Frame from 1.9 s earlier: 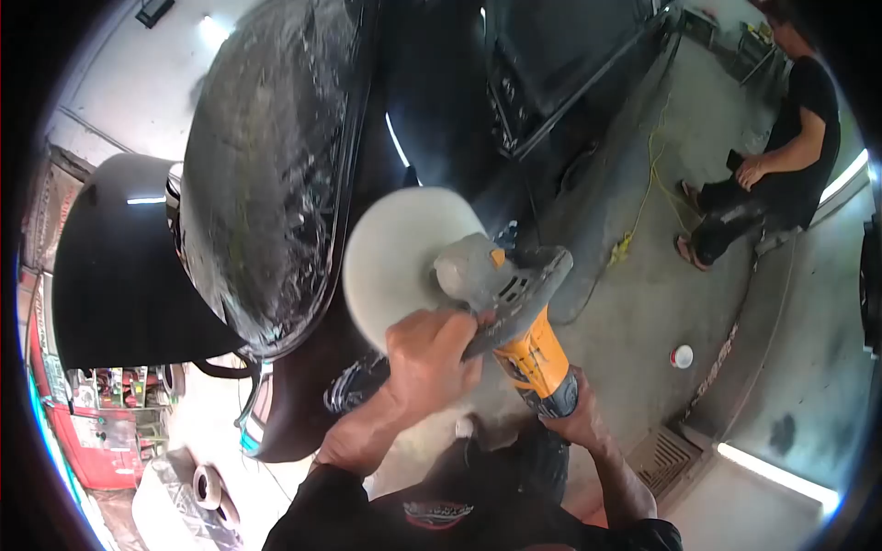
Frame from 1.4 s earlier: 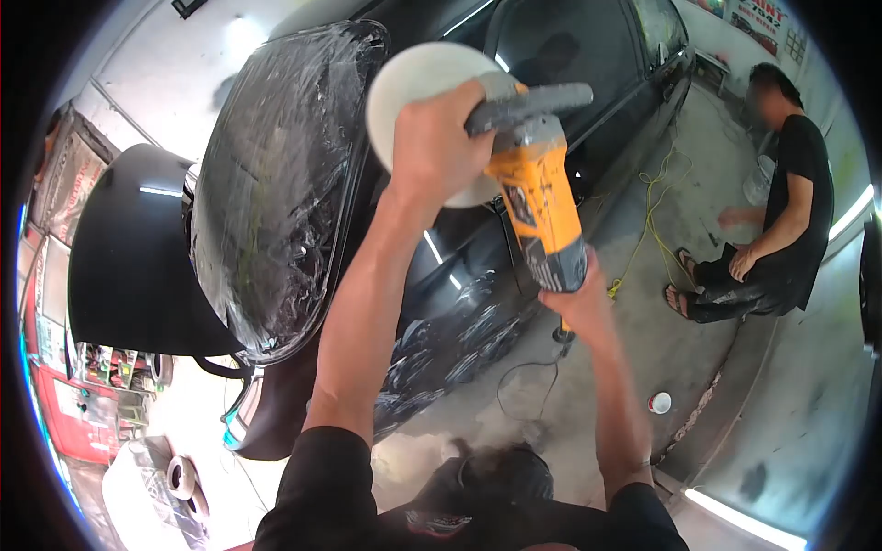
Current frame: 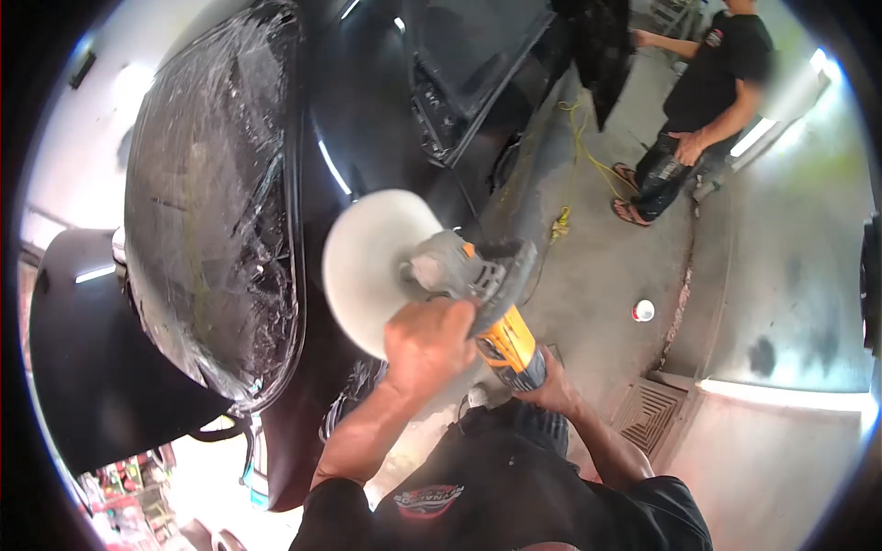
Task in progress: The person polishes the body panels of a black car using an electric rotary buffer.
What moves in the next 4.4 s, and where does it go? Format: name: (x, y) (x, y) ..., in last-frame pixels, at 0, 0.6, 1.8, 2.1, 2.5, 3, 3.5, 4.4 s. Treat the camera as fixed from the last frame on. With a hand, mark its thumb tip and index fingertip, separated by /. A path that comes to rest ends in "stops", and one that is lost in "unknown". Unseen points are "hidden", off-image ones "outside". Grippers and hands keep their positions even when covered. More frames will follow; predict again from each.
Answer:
yellow rotary buffer with white pad: (471, 287) (482, 141) (516, 260) (526, 234) (493, 217) (490, 182) (512, 179) (493, 223)
left hand: (462, 323)/(465, 316) (472, 149)/(478, 121) (510, 263)/(510, 254) (520, 236)/(517, 233) (528, 207)/(529, 203) (541, 166)/(547, 160) (568, 175)/(576, 159) (552, 210)/(552, 192)
right hand: (515, 392)/(525, 346) (533, 276)/(545, 225) (576, 359)/(576, 314) (594, 331)/(594, 290) (527, 345)/(529, 304) (509, 323)/(506, 279) (531, 308)/(509, 269) (539, 338)/(526, 302)

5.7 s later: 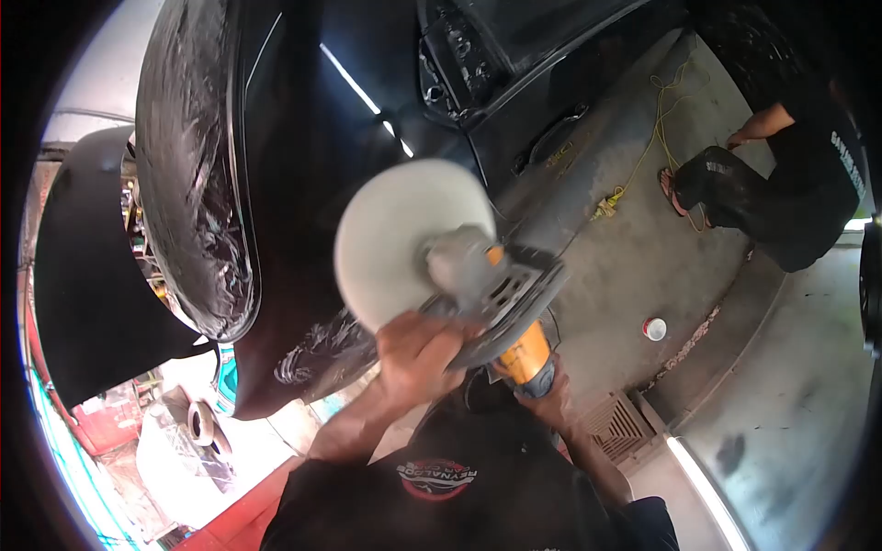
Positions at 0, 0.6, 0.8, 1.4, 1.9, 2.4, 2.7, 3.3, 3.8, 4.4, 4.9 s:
yellow rotary buffer with white pad: (482, 287) (465, 318) (506, 265) (358, 401) (465, 334) (517, 306) (515, 322) (521, 332) (550, 301) (481, 368) (472, 378)
left hand: (462, 347)/(467, 329) (448, 370)/(438, 369) (473, 330)/(476, 312) (347, 463)/(331, 450) (458, 374)/(440, 388) (528, 328)/(517, 337) (525, 324)/(529, 323) (532, 321)/(542, 310) (575, 276)/(580, 269) (493, 359)/(503, 349) (483, 369)/(491, 359)
right hand: (515, 390)/(541, 347) (513, 401)/(533, 356) (546, 376)/(571, 336) (448, 437)/(458, 393) (479, 420)/(503, 387) (487, 395)/(506, 367) (485, 397)/(499, 375) (490, 394)/(499, 370) (517, 357)/(524, 342) (452, 418)/(460, 398) (446, 429)/(451, 411)

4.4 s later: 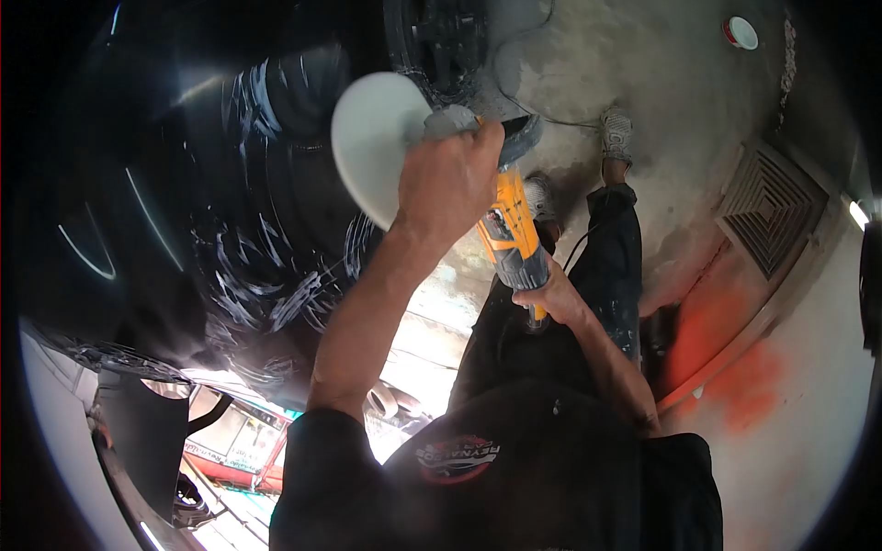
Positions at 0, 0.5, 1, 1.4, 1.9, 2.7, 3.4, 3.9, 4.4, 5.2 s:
yellow rotary buffer with white pad: (496, 193) (502, 216) (505, 227) (493, 74) (476, 123) (372, 61) (387, 117) (368, 62) (399, 207) (250, 53)
left hand: (485, 166)/(487, 135) (494, 194)/(493, 167) (498, 202)/(492, 180) (482, 21)/outside (451, 109)/(435, 87) (293, 57)/(262, 20) (333, 155)/(305, 144) (270, 99)/(235, 83) (365, 272)/(354, 276) (121, 134)/(70, 144)
right hand: (513, 298)/(514, 256) (519, 315)/(517, 281) (528, 324)/(522, 283) (528, 218)/(527, 174) (537, 265)/(535, 216) (501, 239)/(498, 171) (508, 267)/(508, 194) (504, 247)/(506, 172) (510, 329)/(508, 265) (481, 260)/(495, 169)

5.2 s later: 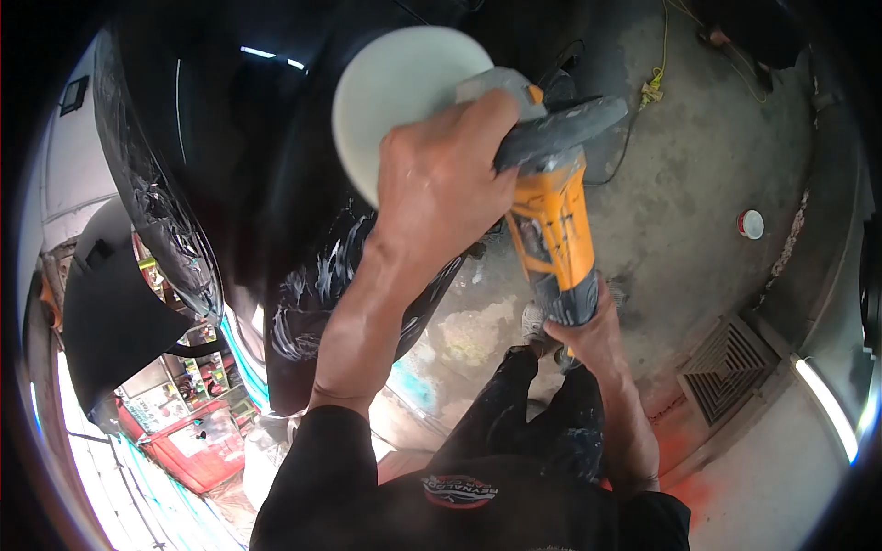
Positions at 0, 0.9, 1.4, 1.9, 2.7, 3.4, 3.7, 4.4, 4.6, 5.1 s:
yellow rotary buffer with white pad: (531, 158) (501, 152) (474, 56) (465, 41) (455, 194) (317, 197) (283, 154) (209, 74) (347, 190) hidden
left hand: (503, 149)/(506, 126) (436, 163)/(423, 138) (400, 32)/outside (379, 21)/outside (378, 242)/(352, 256) (214, 265)/(192, 296) (173, 233)/(157, 268) (112, 180)/(91, 183) (264, 291)/(241, 290) unknown
right hand: (546, 325)/(570, 279) (557, 315)/(580, 260) (571, 277)/(589, 212) (566, 270)/(585, 205) (546, 360)/(576, 298) (493, 335)/(511, 256) (481, 306)/(502, 213) (439, 213)/(457, 108) (519, 313)/(529, 235) outside

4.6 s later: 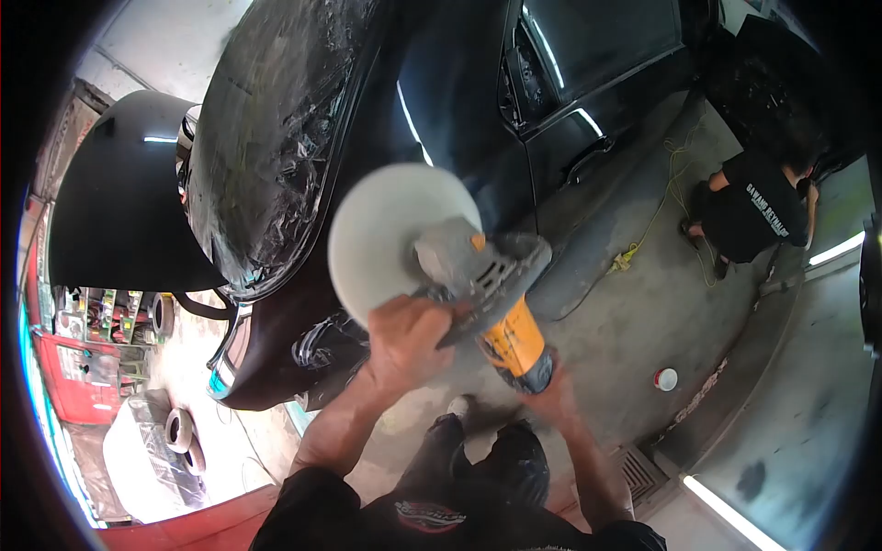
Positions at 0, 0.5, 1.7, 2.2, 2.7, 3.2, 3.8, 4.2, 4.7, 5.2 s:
yellow rotary buffer with white pad: (477, 282) (572, 51) (488, 101) outside (532, 98) (511, 62) (490, 112) (566, 47) (563, 178) (538, 131)
left hand: (448, 322)/(450, 317) outside (410, 115)/(397, 93) outside (478, 92)/(462, 67) (470, 77)/(447, 68) (450, 129)/(433, 146) (561, 38)/(546, 22) (574, 193)/(568, 177) (517, 160)/(498, 189)
right hand: (518, 387)/(539, 344) (586, 208)/(613, 170) (567, 284)/(604, 228) (598, 171)/(624, 119) (596, 283)/(626, 227) (637, 202)/(641, 142) (623, 229)/(622, 166) (633, 192)/(642, 147) (628, 273)/(632, 219) (656, 233)/(655, 175)

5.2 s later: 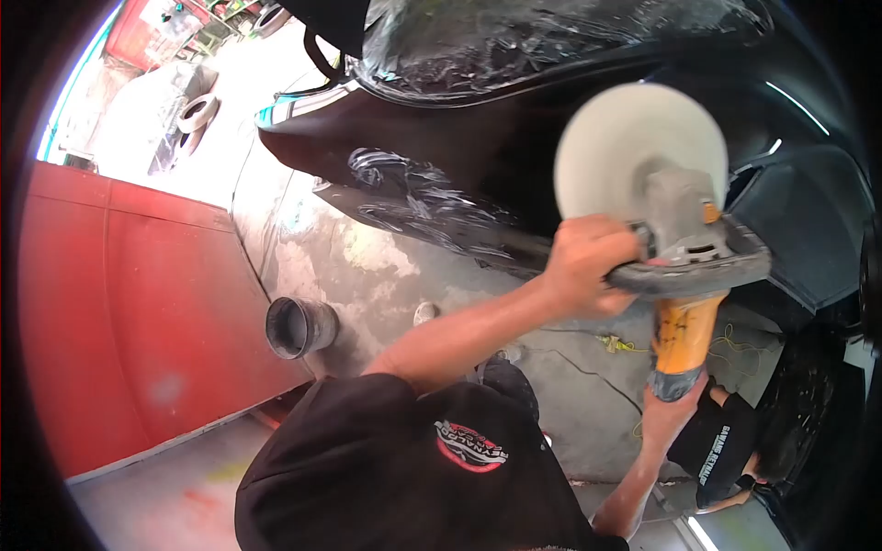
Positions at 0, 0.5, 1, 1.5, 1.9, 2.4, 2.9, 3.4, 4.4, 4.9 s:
yellow rotary buffer with white pad: (682, 251) (407, 207) (310, 153) (321, 147) (491, 234) (423, 202) (304, 125) (320, 146) (422, 222) (291, 161)
left hand: (653, 267)/(623, 265) (341, 229)/(334, 227) (261, 147)/(263, 151) (261, 142)/(264, 150) (425, 254)/(412, 252) (362, 212)/(345, 221) (263, 125)/(250, 141) (271, 159)/(258, 164) (358, 224)/(341, 233) (253, 176)/(246, 176)
right hand: (653, 382)/(696, 358) (460, 334)/(495, 288) (368, 245)/(398, 194) (390, 245)/(413, 195) (535, 357)/(573, 317) (490, 354)/(533, 301) (347, 237)/(391, 184) (353, 278)/(405, 225) (452, 366)/(500, 328) (330, 279)/(360, 224)

